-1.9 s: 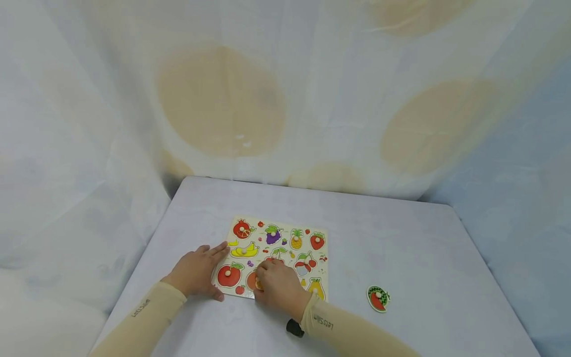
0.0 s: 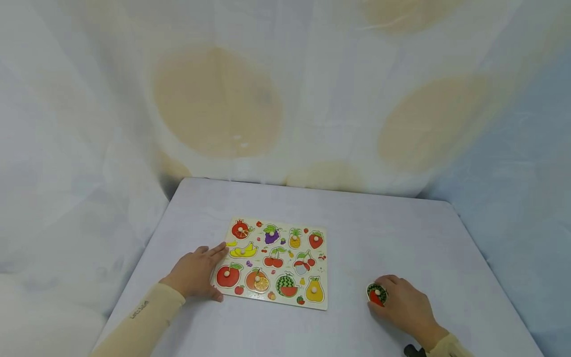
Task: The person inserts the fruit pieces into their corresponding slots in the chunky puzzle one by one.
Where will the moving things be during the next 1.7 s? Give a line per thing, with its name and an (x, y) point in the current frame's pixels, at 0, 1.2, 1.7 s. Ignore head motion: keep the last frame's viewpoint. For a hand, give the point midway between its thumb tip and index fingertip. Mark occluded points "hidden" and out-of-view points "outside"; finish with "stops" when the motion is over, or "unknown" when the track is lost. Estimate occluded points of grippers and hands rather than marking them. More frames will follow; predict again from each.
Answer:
watermelon puzzle piece: (377, 295) (374, 285) (351, 273)
right hand: (373, 296) (374, 289) (350, 277)

